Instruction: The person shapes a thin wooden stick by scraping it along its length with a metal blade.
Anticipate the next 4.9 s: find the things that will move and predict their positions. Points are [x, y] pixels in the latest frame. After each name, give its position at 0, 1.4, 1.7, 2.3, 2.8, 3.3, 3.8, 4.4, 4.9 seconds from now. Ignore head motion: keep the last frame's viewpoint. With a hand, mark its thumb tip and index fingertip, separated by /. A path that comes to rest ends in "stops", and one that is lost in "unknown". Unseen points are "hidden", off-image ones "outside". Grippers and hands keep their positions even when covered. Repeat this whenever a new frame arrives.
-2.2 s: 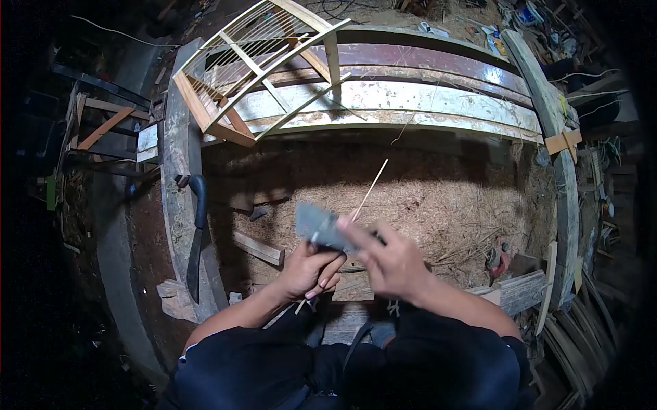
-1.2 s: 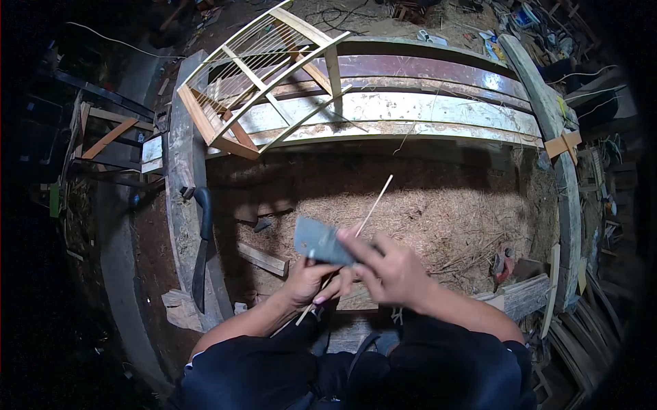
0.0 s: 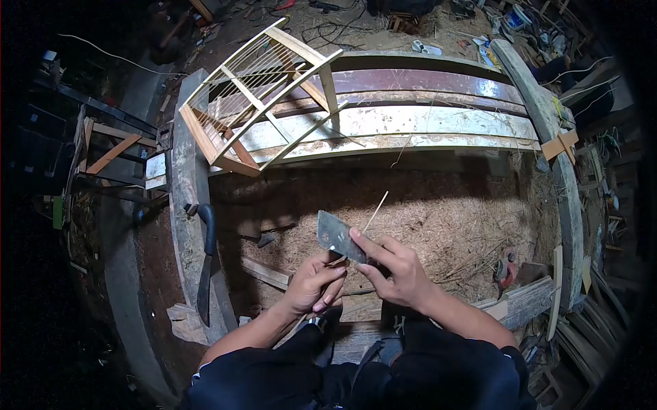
thin wooden stick: [342, 260] [341, 271] [340, 275] [344, 270] [342, 267] [343, 271] [344, 270] [344, 267] [347, 263]
metal cleaver blade with a hole: [355, 247] [360, 257] [367, 240] [399, 212] [354, 261] [359, 261] [360, 259] [371, 234] [367, 240]
left hand: [341, 269]/[352, 264] [346, 268]/[363, 254] [346, 267]/[360, 241] [350, 261]/[362, 234] [342, 260]/[359, 248] [347, 265]/[356, 238] [350, 268]/[360, 239] [350, 263]/[365, 249] [347, 258]/[363, 250]
right hand: [359, 268]/[353, 230] [363, 265]/[355, 228] [371, 255]/[364, 218] [399, 224]/[391, 199] [361, 267]/[355, 241] [358, 276]/[351, 248] [360, 274]/[352, 246] [368, 250]/[365, 218] [367, 256]/[359, 227]

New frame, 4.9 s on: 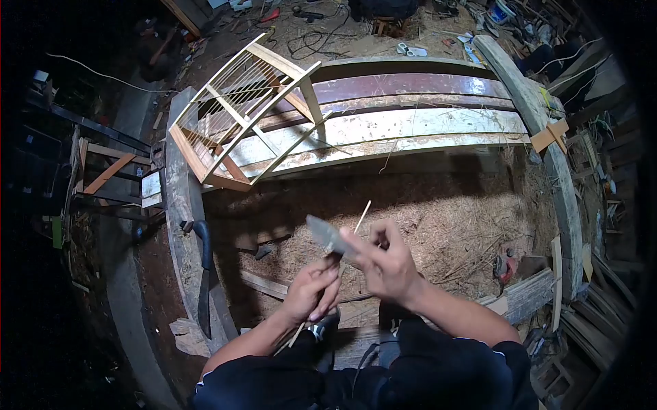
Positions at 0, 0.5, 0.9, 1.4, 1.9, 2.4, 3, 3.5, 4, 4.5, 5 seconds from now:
thin wooden stick: [335, 272] [336, 275] [334, 281] [338, 281] [339, 284] [342, 285] [339, 277] [340, 279] [351, 276] [351, 266] [348, 266]
metal cleaver blade with a hole: [351, 248] [350, 252] [348, 268] [415, 214] [404, 226] [403, 229] [368, 254] [383, 250] [407, 229] [393, 235] [394, 239]
left hand: [334, 267]/[350, 257] [333, 272]/[343, 274] [333, 276]/[348, 278] [337, 278]/[350, 249] [342, 275]/[358, 253] [345, 281]/[359, 258] [339, 276]/[352, 260] [341, 277]/[354, 265] [349, 284]/[360, 265] [345, 279]/[352, 262] [338, 277]/[347, 264]
right hand: [353, 264]/[342, 236] [347, 269]/[341, 237] [346, 281]/[337, 253] [415, 194]/[407, 207] [390, 228]/[388, 224] [398, 224]/[404, 186] [369, 256]/[363, 215] [380, 246]/[378, 205] [401, 221]/[411, 181] [396, 225]/[398, 185] [392, 232]/[392, 194]

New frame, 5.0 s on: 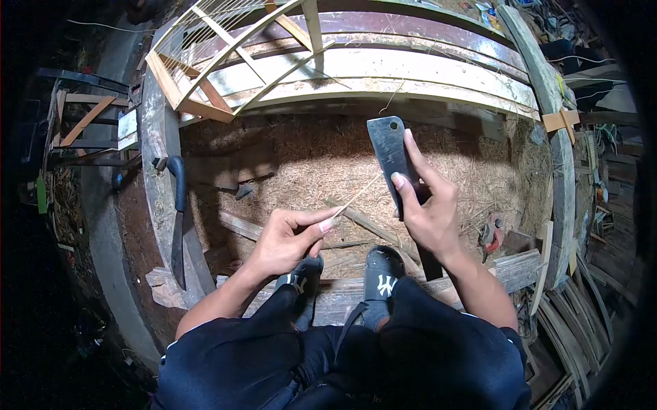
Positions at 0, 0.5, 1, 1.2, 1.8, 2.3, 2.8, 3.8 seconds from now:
metal cleaver blade with a hole: [402, 184] [389, 194] [406, 178] [408, 183] [404, 178] [373, 207] [394, 186] [407, 182]
left hand: [329, 225]/[341, 209] [332, 222]/[342, 208] [334, 222]/[345, 220] [336, 230]/[344, 223] [338, 226]/[344, 219] [334, 223]/[337, 216] [332, 225]/[334, 216] [340, 228]/[342, 221]
right hand: [401, 176]/[408, 129] [388, 190]/[390, 139] [402, 178]/[408, 131] [408, 177]/[416, 130] [403, 178]/[407, 130] [378, 205]/[372, 159] [396, 179]/[399, 135] [396, 187]/[404, 140]

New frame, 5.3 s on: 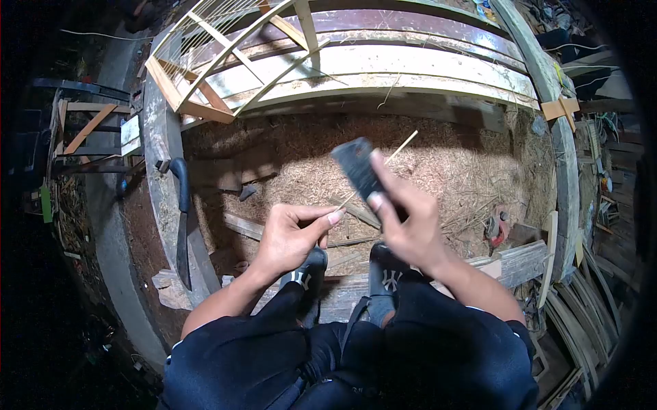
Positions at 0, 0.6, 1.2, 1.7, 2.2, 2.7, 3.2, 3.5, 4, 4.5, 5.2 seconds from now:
metal cleaver blade with a hole: [379, 197] [375, 203] [390, 188] [383, 191] [393, 172] [400, 171] [399, 184] [395, 181] [394, 181] [371, 204] [434, 197]
left hand: [339, 217]/[339, 210] [338, 215]/[340, 211] [343, 221]/[347, 217] [341, 218]/[344, 216] [339, 216]/[344, 210] [337, 216]/[347, 218] [335, 221]/[342, 225] [337, 219]/[344, 221] [336, 217]/[341, 222] [335, 216]/[341, 216] [336, 216]/[342, 207]
right hand: [384, 194]/[381, 146] [384, 192]/[382, 145] [392, 180]/[395, 132] [386, 189]/[383, 143] [389, 178]/[389, 130] [400, 171]/[405, 123] [404, 176]/[406, 130] [398, 178]/[399, 132] [398, 174]/[402, 130] [370, 204]/[358, 161] [440, 167]/[412, 158]

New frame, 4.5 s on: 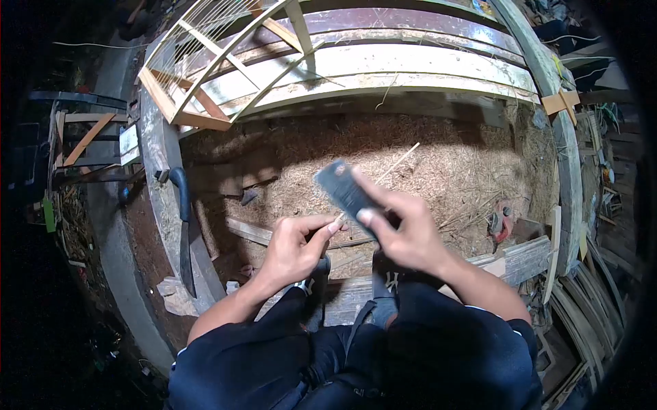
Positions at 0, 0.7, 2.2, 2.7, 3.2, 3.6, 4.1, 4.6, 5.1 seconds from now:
thin wooden stick: [347, 209] [356, 200] [345, 193] [342, 186] [343, 189] [348, 214] [342, 237] [319, 237] [313, 238]
metal cleaver blade with a hole: [370, 213] [435, 202] [361, 196] [342, 206] [338, 214] [453, 126] [434, 128] [348, 187] [344, 193]
left hand: [334, 224]/[341, 224] [335, 225]/[341, 215] [334, 220]/[343, 212] [329, 227]/[339, 213] [327, 236]/[330, 189] [332, 238]/[350, 206] [350, 232]/[365, 199] [335, 220]/[348, 197] [327, 229]/[338, 196]
right hand: [369, 213]/[356, 170] [440, 172]/[411, 162] [374, 223]/[369, 185] [360, 231]/[351, 193] [358, 237]/[350, 198] [445, 134]/[442, 109] [387, 164]/[391, 134] [367, 218]/[354, 181] [356, 223]/[348, 186]

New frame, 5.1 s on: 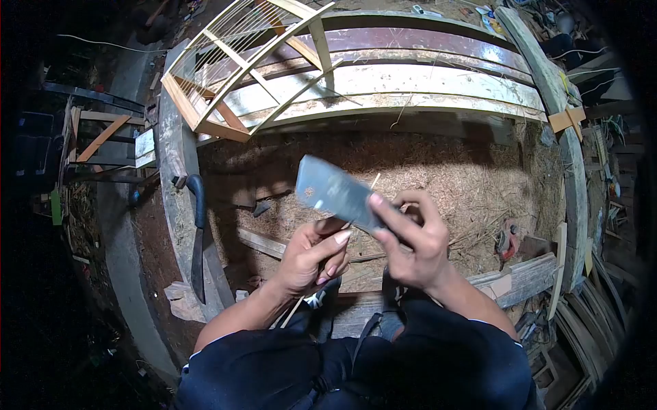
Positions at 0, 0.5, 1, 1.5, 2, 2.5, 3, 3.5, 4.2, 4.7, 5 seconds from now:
metal cleaver blade with a hole: [364, 208] [356, 218] [369, 209] [348, 228] [353, 217] [376, 195] [356, 219] [399, 182] [357, 212] [369, 200] [378, 194]
left hand: [346, 241]/[357, 210] [340, 236]/[352, 216] [346, 242]/[358, 211] [338, 233]/[348, 215] [337, 227]/[354, 202] [345, 233]/[360, 203] [340, 229]/[360, 202] [355, 223]/[370, 190] [328, 193]/[350, 184] [351, 225]/[361, 191] [354, 222]/[369, 196]
right hand: [374, 236]/[369, 201] [377, 244]/[370, 209] [385, 232]/[383, 198] [369, 252]/[360, 220] [369, 249]/[360, 218] [377, 236]/[372, 202] [377, 239]/[367, 210] [406, 203]/[398, 178] [370, 237]/[366, 202] [380, 225]/[377, 189] [378, 232]/[374, 198]

